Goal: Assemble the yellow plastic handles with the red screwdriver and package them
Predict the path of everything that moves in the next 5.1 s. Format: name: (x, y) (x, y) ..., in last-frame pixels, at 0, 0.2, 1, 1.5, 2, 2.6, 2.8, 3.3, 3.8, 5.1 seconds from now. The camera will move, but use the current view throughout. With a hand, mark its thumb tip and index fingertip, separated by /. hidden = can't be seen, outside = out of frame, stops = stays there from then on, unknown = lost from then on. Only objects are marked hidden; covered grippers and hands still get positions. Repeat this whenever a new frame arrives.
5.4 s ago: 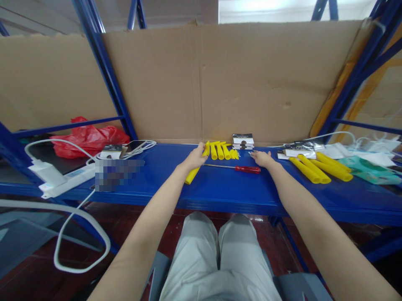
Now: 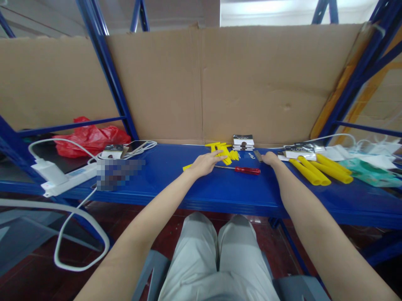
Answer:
yellow T-shaped plastic handle: (204, 162) (204, 162) (204, 162) (204, 162) (205, 163) (205, 162) (205, 163) (207, 163) (211, 153) (208, 150)
small yellow plastic clamp strip: (226, 156) (226, 156) (226, 157) (227, 156) (227, 157) (227, 157) (228, 157) (231, 158) (236, 142) (233, 154)
left hand: (215, 161)/(226, 157) (215, 161)/(226, 157) (215, 161)/(227, 157) (214, 161)/(227, 157) (215, 161)/(226, 158) (213, 161)/(226, 157) (212, 162)/(228, 157) (216, 163)/(231, 157) (211, 158)/(220, 151) (207, 156)/(216, 148)

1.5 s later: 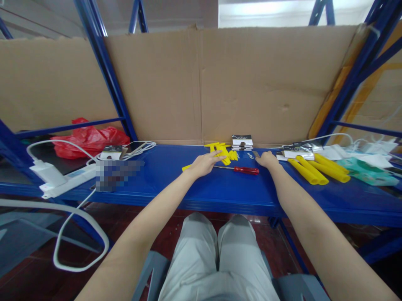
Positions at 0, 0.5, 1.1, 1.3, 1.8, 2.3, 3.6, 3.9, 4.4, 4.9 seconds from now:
yellow T-shaped plastic handle: (203, 162) (204, 163) (204, 163) (204, 163) (206, 163) (210, 153) (207, 150) stops
small yellow plastic clamp strip: (225, 156) (226, 157) (226, 157) (227, 157) (230, 158) (235, 142) (232, 155) stops
left hand: (213, 161)/(225, 158) (214, 161)/(225, 158) (212, 161)/(225, 157) (212, 162)/(227, 157) (215, 163)/(230, 157) (210, 159)/(219, 151) (206, 156)/(215, 149) stops
right hand: (256, 157)/(262, 155) (256, 157)/(262, 155) (253, 147)/(254, 149) (238, 149)/(236, 143) (232, 153)/(223, 152) (238, 149)/(235, 146) (232, 157)/(233, 160) (232, 157)/(232, 160) (229, 157)/(230, 159) unknown

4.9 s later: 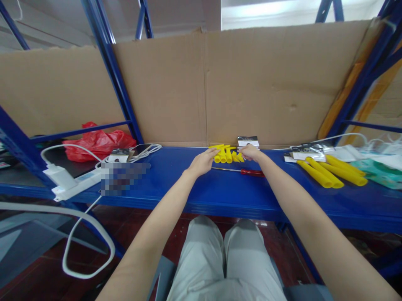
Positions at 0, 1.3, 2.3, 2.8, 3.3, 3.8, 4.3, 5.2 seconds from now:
yellow T-shaped plastic handle: (214, 151) (225, 152) (227, 141) (212, 151) stops
left hand: (211, 159)/(220, 151) (213, 161)/(219, 147) (214, 153)/(213, 143) (209, 157)/(207, 150) (208, 160)/(211, 156) (206, 160)/(210, 155) (207, 160)/(209, 152) (208, 156)/(215, 150)

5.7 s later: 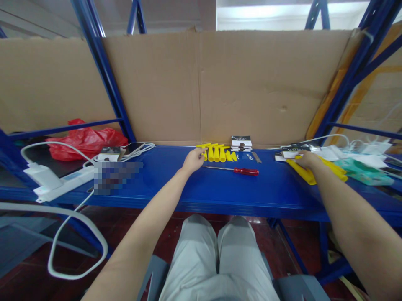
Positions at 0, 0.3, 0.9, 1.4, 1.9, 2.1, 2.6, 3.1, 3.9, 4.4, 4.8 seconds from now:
yellow T-shaped plastic handle: (308, 165) (306, 151) (252, 134) (232, 148) (232, 147) (232, 147) (225, 150) (215, 144) (210, 152) (209, 152) (193, 148)
black and white packaging card: (296, 151) (299, 141) (248, 119) (224, 135) (221, 136) (221, 136) (215, 137) (200, 131) (208, 145) (210, 147) (211, 150)
left hand: (201, 156)/(208, 149) (202, 156)/(208, 149) (206, 156)/(204, 140) (218, 162)/(218, 145) (222, 163)/(223, 149) (223, 163)/(222, 147) (212, 148)/(215, 151) (197, 141)/(202, 140) (207, 141)/(210, 141) (200, 137)/(208, 140) (186, 136)/(192, 142)
right hand: (291, 158)/(293, 156) (293, 150)/(296, 142) (248, 136)/(248, 122) (230, 148)/(225, 137) (229, 148)/(224, 138) (229, 148)/(223, 138) (223, 151)/(218, 141) (223, 151)/(221, 140) (216, 150)/(220, 136) (219, 147)/(221, 153) (223, 143)/(225, 151)

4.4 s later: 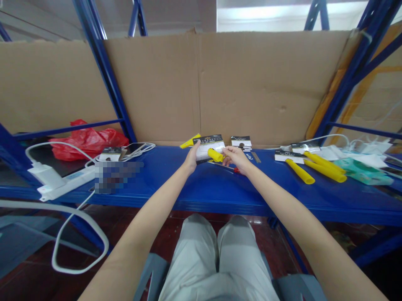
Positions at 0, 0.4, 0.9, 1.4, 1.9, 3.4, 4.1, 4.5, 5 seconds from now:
yellow T-shaped plastic handle: (208, 151) (193, 148) (193, 151) (195, 152) (197, 153) (198, 153) (192, 153) (190, 154) (190, 159)
black and white packaging card: (209, 147) (211, 150) (232, 143) (242, 142) (240, 141) (239, 146) (242, 145) stops
left hand: (200, 137)/(208, 140) (186, 136)/(192, 142) (192, 145)/(181, 140) (195, 147)/(187, 142) (197, 148)/(187, 143) (199, 148)/(190, 144) (197, 146)/(195, 140) (194, 149)/(197, 144) (196, 149)/(197, 147)
right hand: (219, 147)/(221, 152) (223, 143)/(225, 151) (241, 142)/(243, 143) (253, 137)/(252, 136) (248, 140)/(245, 138) (246, 149)/(243, 146) (247, 151)/(244, 150) (240, 162)/(249, 169) (238, 173)/(244, 171)

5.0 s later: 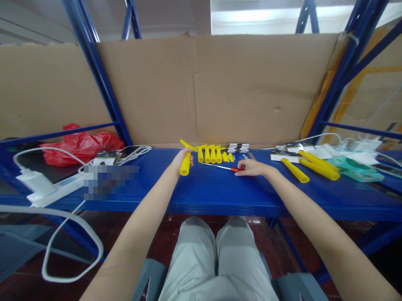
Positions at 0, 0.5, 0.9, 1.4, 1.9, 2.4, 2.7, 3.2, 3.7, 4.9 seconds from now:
yellow T-shaped plastic handle: (186, 161) (188, 169) (188, 171) stops
red screwdriver: (234, 170) (237, 167) (239, 160) (240, 156) (240, 155) (239, 155) (239, 156) (240, 158) stops
left hand: (192, 151)/(193, 149) (197, 161)/(199, 154) (199, 159)/(201, 157) (200, 161)/(202, 159) (199, 161)/(202, 160) (200, 160)/(202, 159) (202, 161)/(204, 160) (202, 161)/(204, 160) (201, 160)/(203, 159) (201, 160)/(202, 157)
right hand: (235, 175)/(240, 172) (240, 169)/(240, 170) (243, 161)/(242, 160) (244, 157)/(243, 156) (243, 157)/(243, 155) (243, 157)/(242, 155) (243, 157)/(243, 156) (243, 159)/(242, 157) (241, 159)/(241, 160) (240, 162)/(241, 161)

